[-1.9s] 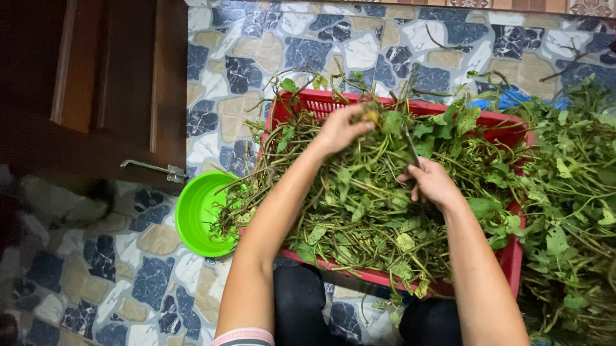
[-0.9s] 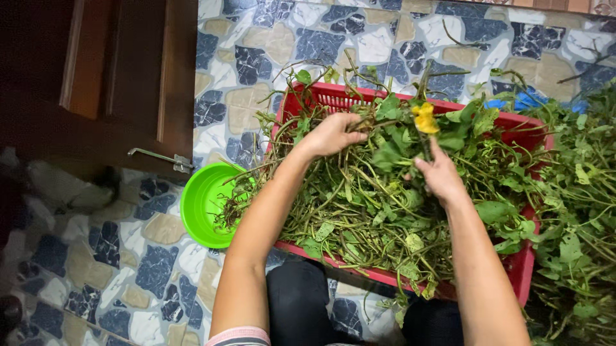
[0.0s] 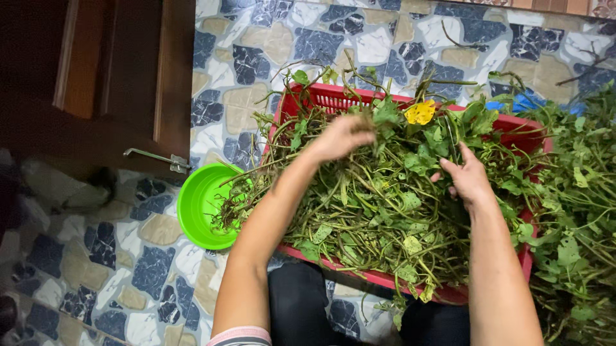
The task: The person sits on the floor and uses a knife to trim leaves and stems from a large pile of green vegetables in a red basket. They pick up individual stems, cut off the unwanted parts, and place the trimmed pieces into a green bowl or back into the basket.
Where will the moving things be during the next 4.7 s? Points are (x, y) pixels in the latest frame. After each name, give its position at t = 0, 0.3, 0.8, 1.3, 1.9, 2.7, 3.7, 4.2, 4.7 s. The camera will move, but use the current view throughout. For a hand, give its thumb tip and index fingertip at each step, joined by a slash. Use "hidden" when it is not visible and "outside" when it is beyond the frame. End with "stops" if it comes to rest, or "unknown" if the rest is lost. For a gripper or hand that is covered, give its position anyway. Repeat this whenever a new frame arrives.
knife: (455, 149) (458, 141) (464, 127) (465, 126) (425, 136) (452, 153) (437, 154) (401, 190) (367, 223)
bunch of brownish vine stems: (364, 123) (315, 76) (331, 134) (330, 137) (309, 72) (369, 103) (395, 174) (376, 151) (349, 135)
sprig with yellow leaf: (420, 112) (420, 112) (420, 112) (420, 112) (420, 112) (379, 111) (394, 138) (401, 151) hidden
left hand: (375, 138)/(375, 132) (328, 85)/(331, 80) (338, 148)/(330, 133) (333, 157)/(325, 144) (321, 85)/(322, 70) (377, 107)/(382, 99) (394, 187)/(390, 174) (373, 159)/(374, 155) (351, 146)/(355, 142)
right hand: (442, 161)/(454, 138) (454, 151)/(472, 133) (460, 147)/(467, 144) (460, 145)/(469, 143) (418, 158)/(411, 154) (445, 169)/(441, 171) (436, 172)/(432, 172) (408, 200)/(407, 204) (382, 237)/(381, 230)

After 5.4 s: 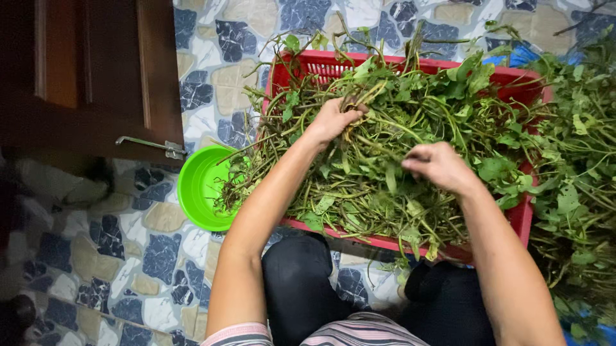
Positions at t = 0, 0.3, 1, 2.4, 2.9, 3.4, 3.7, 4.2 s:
knife: (404, 159) (444, 121) (451, 124) (447, 129) (450, 120) (414, 114) (420, 112) (429, 107)
bunch of brownish vine stems: (353, 105) (374, 112) (346, 62) (403, 102) (402, 93) (371, 67) (384, 94) (374, 77)
left hand: (358, 115)/(363, 110) (385, 126)/(389, 119) (356, 68)/(360, 64) (398, 120)/(391, 108) (404, 104)/(407, 94) (373, 78)/(380, 73) (379, 115)/(378, 115) (374, 95)/(376, 81)
right hand: (405, 166)/(405, 165) (424, 143)/(424, 143) (445, 140)/(438, 144) (446, 140)/(449, 135) (444, 136)/(450, 132) (412, 122)/(407, 121) (418, 125)/(418, 117) (426, 123)/(427, 116)

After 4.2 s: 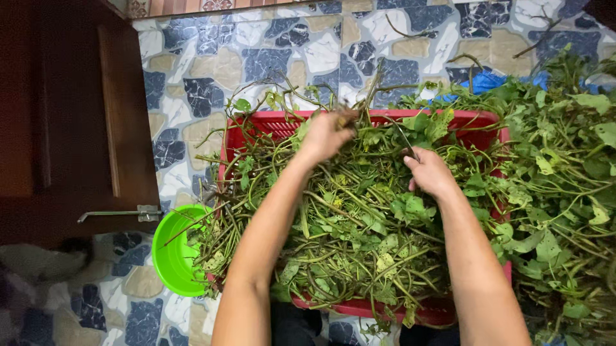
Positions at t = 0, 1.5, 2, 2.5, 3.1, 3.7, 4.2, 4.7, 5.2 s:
knife: (406, 142) (411, 140) (413, 136) (407, 147) (409, 156) (401, 157) (410, 155) (411, 152) (410, 174)
bunch of brownish vine stems: (345, 118) (356, 111) (364, 116) (376, 149) (346, 113) (376, 145) (342, 133) (307, 116) (357, 155)
left hand: (346, 137)/(348, 121) (368, 132)/(368, 126) (377, 134)/(376, 127) (381, 173)/(371, 153) (357, 127)/(355, 122) (384, 160)/(378, 148) (333, 150)/(329, 148) (315, 122)/(314, 121) (367, 167)/(367, 169)
right hand: (404, 160)/(406, 150) (405, 165)/(406, 167) (404, 161)/(396, 155) (407, 164)/(399, 163) (400, 165)/(410, 151) (398, 170)/(394, 172) (406, 187)/(419, 152) (405, 176)/(410, 166) (418, 193)/(417, 196)

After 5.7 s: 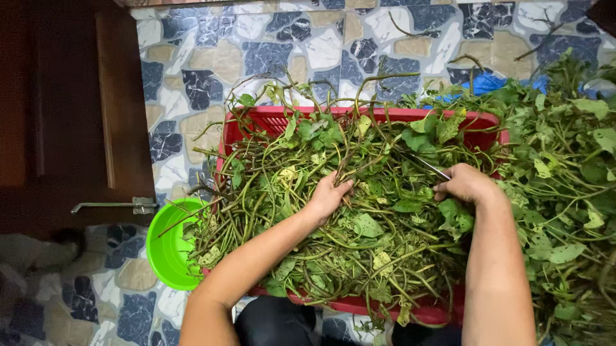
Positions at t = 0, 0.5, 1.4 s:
bunch of brownish vine stems: (342, 177) (387, 147) (368, 145)
left hand: (352, 182)/(352, 180) (392, 162)/(391, 147) (378, 158)/(380, 146)

